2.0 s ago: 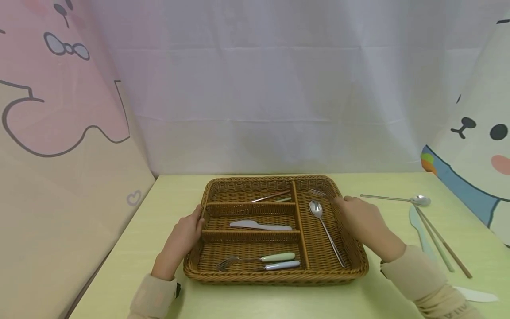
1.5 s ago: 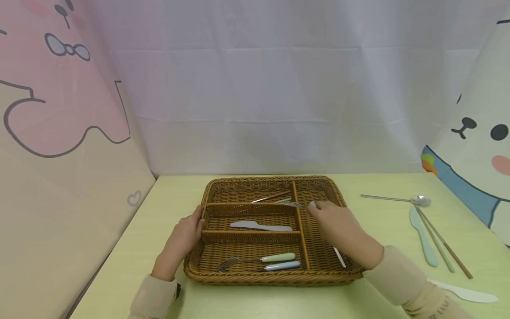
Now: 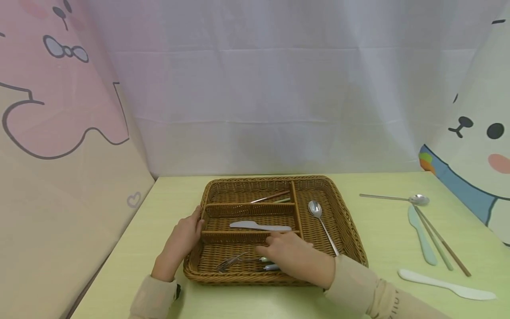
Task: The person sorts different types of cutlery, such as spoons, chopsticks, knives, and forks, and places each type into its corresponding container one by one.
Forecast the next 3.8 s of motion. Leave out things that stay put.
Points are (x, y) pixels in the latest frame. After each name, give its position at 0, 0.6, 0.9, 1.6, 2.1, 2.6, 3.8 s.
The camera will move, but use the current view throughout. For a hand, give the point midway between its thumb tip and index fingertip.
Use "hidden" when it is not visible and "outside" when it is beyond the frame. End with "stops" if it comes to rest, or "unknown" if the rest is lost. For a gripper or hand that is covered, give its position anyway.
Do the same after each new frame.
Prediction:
pink-handled metal fork: (249, 254) (249, 261) (254, 263) (254, 263) (256, 267) stops
right hand: (267, 255) (259, 262) (268, 269) (269, 275) (271, 271) (285, 251) (348, 207)

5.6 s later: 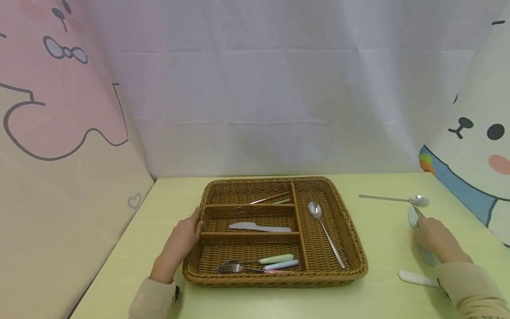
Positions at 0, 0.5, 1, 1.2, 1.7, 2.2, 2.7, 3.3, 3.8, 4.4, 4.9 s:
mint green plastic knife: hidden hidden (413, 222) (412, 220) (398, 212) (376, 201) (350, 195) (321, 191) (300, 195) (281, 200) (268, 206)

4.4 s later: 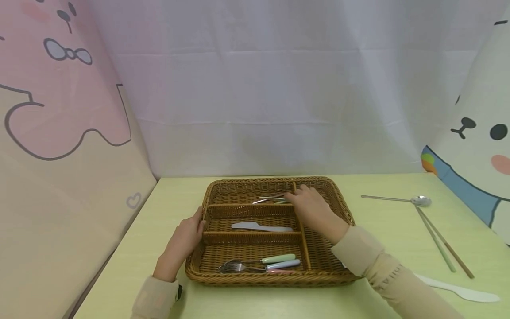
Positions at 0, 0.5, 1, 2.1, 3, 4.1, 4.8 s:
mint green plastic knife: (283, 199) (270, 206) (263, 212) (261, 219) (265, 223) stops
right hand: (290, 202) (275, 207) (268, 211) (269, 230) (276, 219) (326, 195) (378, 202)

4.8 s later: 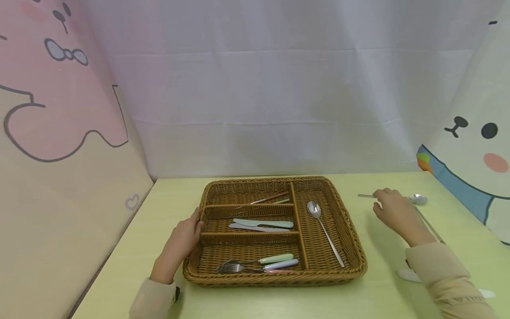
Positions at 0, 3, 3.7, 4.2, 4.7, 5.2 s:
green-handled metal chopstick: (428, 229) hidden (393, 212) (372, 200) (351, 192) (326, 186)

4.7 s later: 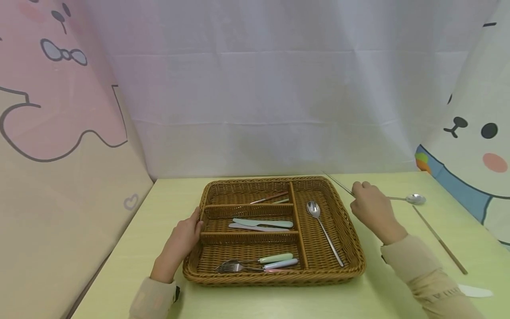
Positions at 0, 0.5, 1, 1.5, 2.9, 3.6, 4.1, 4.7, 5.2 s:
green-handled metal chopstick: (351, 192) (325, 187) (309, 185) (292, 186) (270, 194) (266, 201) stops
right hand: (358, 200) (334, 193) (316, 189) (297, 187) (275, 202) (271, 209) (269, 206) (273, 201) (281, 192)

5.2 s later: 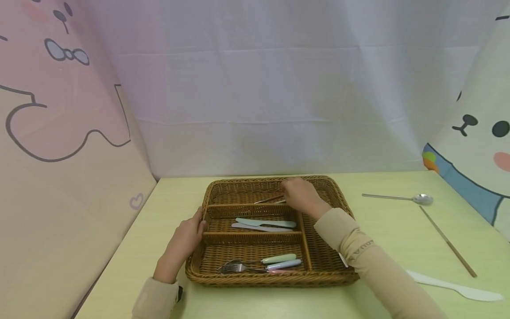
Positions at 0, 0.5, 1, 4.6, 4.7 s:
brown-handled metal chopstick: (448, 241) (448, 241) (448, 241) (416, 211) (415, 210)
right hand: (284, 192) (303, 187) (327, 182) (418, 216) (418, 216)

